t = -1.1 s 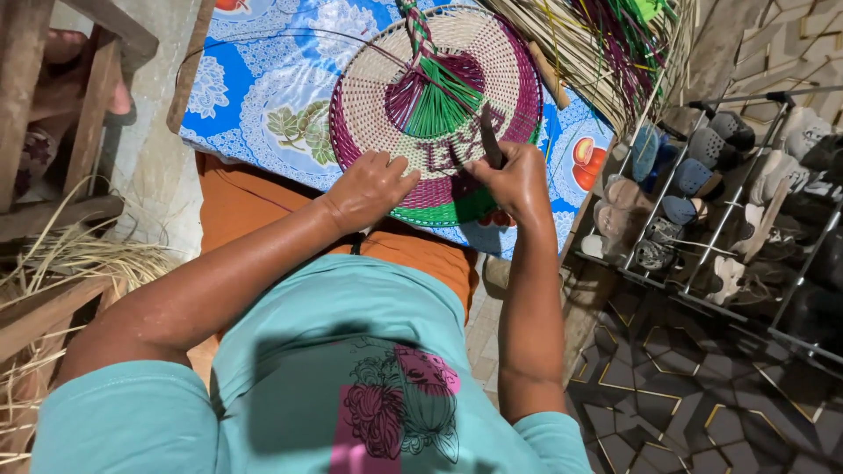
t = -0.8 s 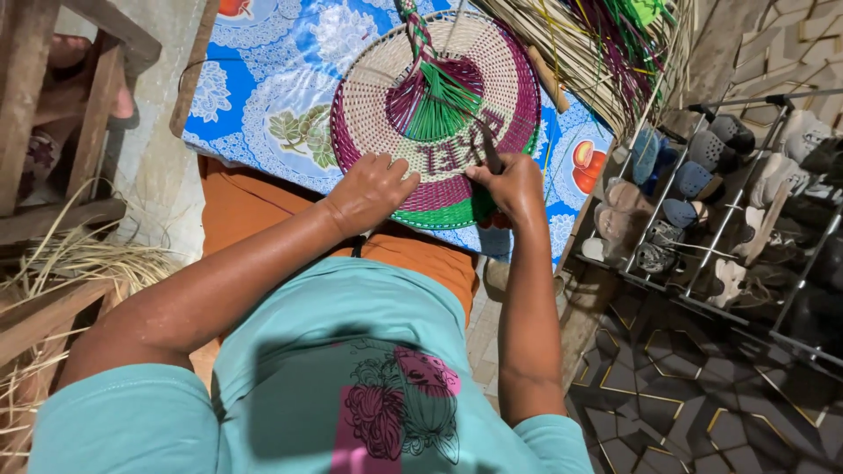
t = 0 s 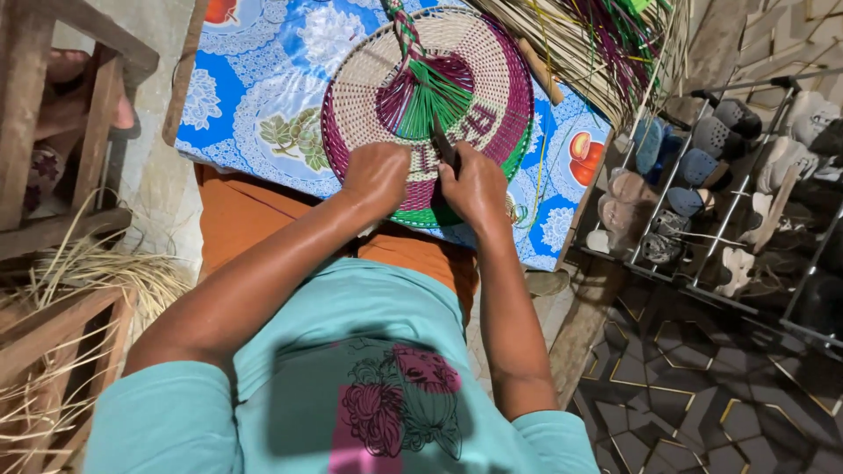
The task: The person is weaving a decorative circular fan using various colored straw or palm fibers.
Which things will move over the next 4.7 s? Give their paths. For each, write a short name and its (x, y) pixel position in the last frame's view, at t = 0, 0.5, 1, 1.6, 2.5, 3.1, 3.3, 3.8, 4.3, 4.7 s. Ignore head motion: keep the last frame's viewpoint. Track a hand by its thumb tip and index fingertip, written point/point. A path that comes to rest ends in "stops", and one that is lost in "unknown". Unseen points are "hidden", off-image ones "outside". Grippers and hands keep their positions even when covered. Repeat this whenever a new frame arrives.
dark-bladed knife: (444, 144) (440, 143) (439, 149) (443, 149) (446, 153) (453, 153) (451, 151) (457, 156) stops
long purple fiber strand: (277, 207) (247, 66) (278, 180) (283, 181) (332, 184) (366, 186) (264, 85) (265, 61) (188, 56) (179, 44)
left hand: (397, 183)/(397, 172) (395, 187)/(388, 183) (131, 187)/(124, 193) (412, 167)/(405, 173) (412, 173)/(405, 174) (317, 191)/(305, 194) (408, 186)/(383, 186) (331, 178)/(322, 178) (419, 177)/(402, 173) (382, 175)/(374, 170)
right hand: (439, 169)/(450, 164) (434, 178)/(452, 165) (437, 180)/(455, 174) (435, 176)/(449, 172) (438, 179)/(455, 180) stops

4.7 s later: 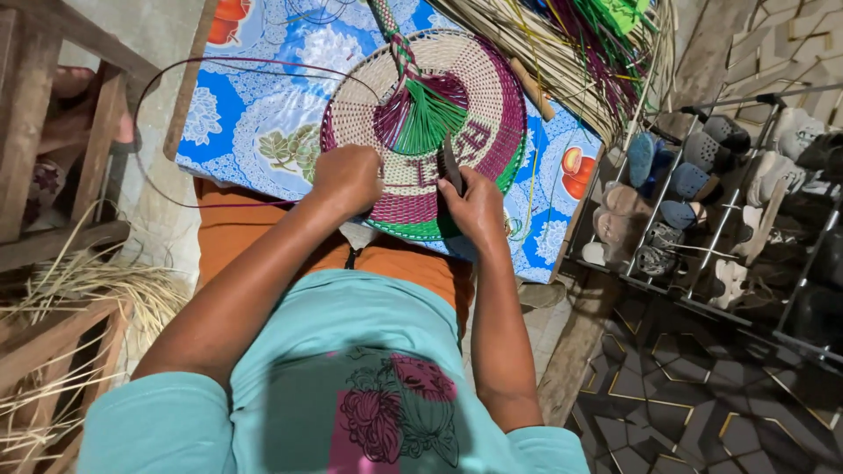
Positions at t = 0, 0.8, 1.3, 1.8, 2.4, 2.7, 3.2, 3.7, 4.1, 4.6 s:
dark-bladed knife: (450, 166) (448, 203) (426, 208) (423, 206) (423, 208) (422, 206) (425, 204) (645, 287) (618, 337) (603, 316)
long purple fiber strand: (178, 63) (158, 59) (158, 63) (155, 65) (150, 67) (151, 66) (190, 52) (556, 266) (555, 256) (551, 223)
left hand: (376, 187)/(368, 182) (375, 192)/(363, 181) (398, 194)/(391, 186) (398, 193)/(393, 187) (394, 193)/(394, 187) (396, 190)/(393, 188) (403, 202)/(394, 192) (366, 271)/(365, 268) (484, 314)/(520, 245) (443, 284)/(451, 243)
right hand: (440, 185)/(450, 188) (459, 216)/(448, 191) (445, 222)/(425, 205) (444, 222)/(427, 202) (442, 218)/(426, 204) (442, 220)/(423, 207) (439, 220)/(432, 215) (608, 269)/(622, 285) (584, 320)/(578, 325) (554, 304)/(552, 312)

